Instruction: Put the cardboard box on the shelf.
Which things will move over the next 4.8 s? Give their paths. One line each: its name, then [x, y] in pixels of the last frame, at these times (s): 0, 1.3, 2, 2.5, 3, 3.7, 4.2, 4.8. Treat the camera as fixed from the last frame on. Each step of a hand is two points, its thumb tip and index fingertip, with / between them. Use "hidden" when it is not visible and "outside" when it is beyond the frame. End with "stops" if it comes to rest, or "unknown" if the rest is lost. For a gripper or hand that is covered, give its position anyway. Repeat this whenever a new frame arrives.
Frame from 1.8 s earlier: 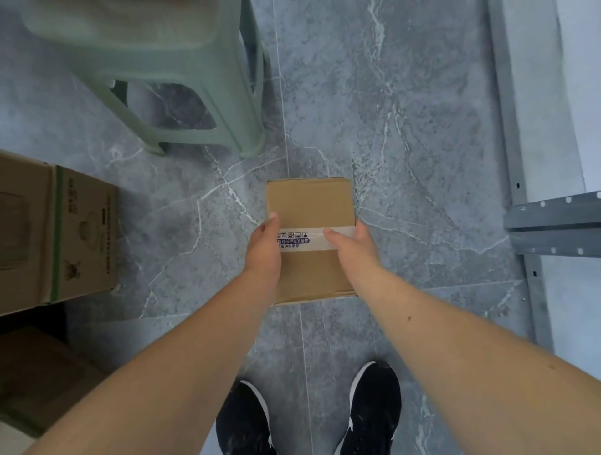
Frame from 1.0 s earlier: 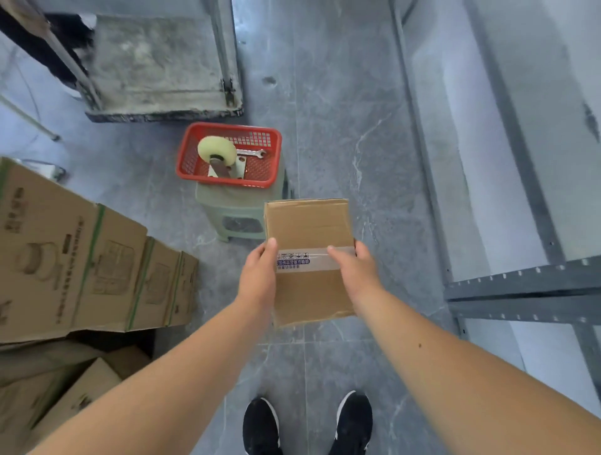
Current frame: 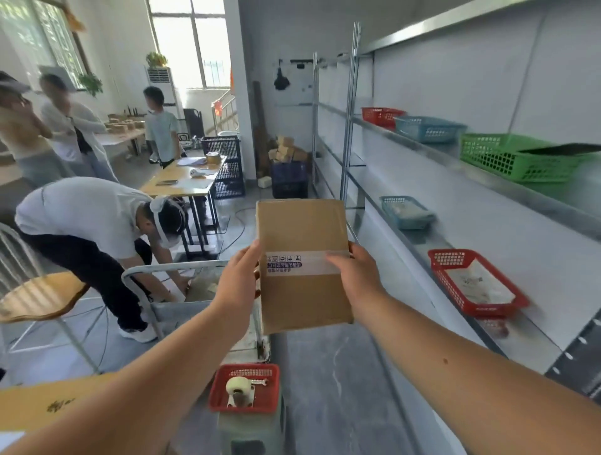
small cardboard box with handwritten note and shipping label: [304, 265] [301, 6] outside outside [317, 28] outside outside outside
left hand: [262, 235]/[270, 244] outside outside outside outside outside outside outside
right hand: [327, 256]/[325, 245] outside outside outside outside outside outside outside

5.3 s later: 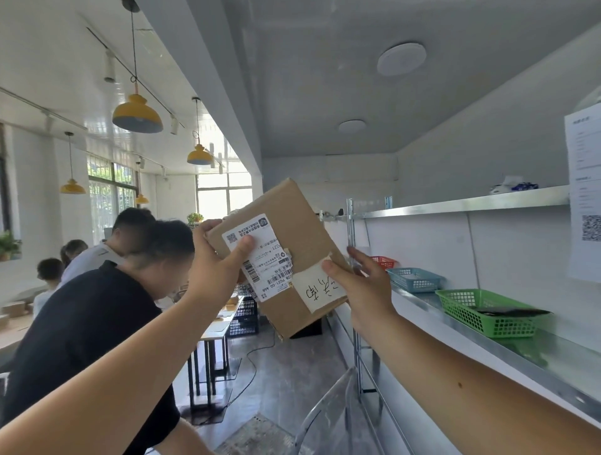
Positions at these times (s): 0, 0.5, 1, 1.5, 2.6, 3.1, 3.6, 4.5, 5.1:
small cardboard box with handwritten note and shipping label: [282, 258] [282, 224] [298, 229] [301, 240] [291, 241] [276, 248] [265, 250] [447, 265] outside
left hand: [248, 237]/[222, 225] [232, 228]/[212, 235] [234, 250]/[243, 255] [265, 279]/[238, 204] [251, 264]/[242, 248] [230, 250]/[230, 227] [206, 245]/[213, 226] [354, 244]/[363, 241] [550, 299]/outside
right hand: [319, 266]/[344, 244] [317, 249]/[326, 236] [334, 243]/[341, 230] [342, 236]/[350, 229] [331, 221]/[307, 230] [334, 224]/[293, 239] [328, 227]/[288, 240] [569, 210]/[476, 245] outside

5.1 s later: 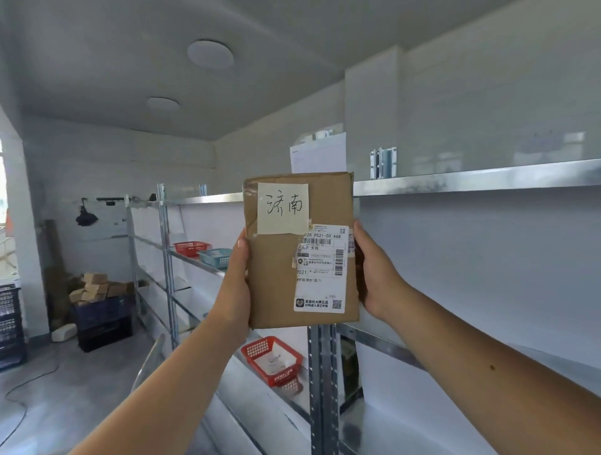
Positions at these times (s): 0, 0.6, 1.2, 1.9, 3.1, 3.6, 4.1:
small cardboard box with handwritten note and shipping label: [301, 250] [367, 263] [505, 282] hidden hidden hidden hidden
left hand: [241, 244]/[273, 245] [306, 241]/[325, 242] [412, 246]/[442, 245] outside unknown
right hand: [350, 219]/[324, 240] [428, 235]/[399, 247] outside/[562, 270] unknown

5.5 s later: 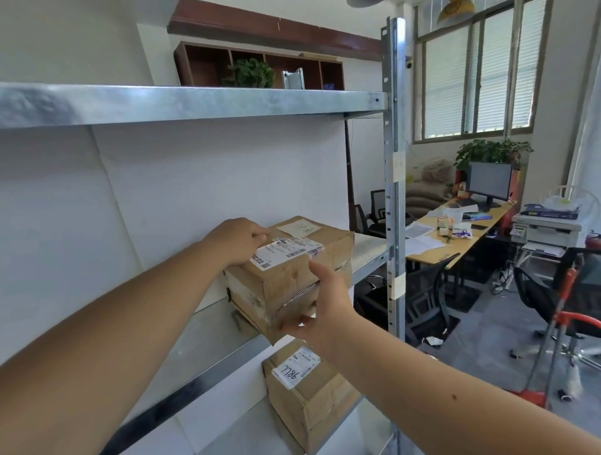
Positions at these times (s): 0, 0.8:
left hand: [266, 232]/[270, 229] [301, 263]/[285, 229]
right hand: [306, 268]/[310, 287] [308, 285]/[309, 289]

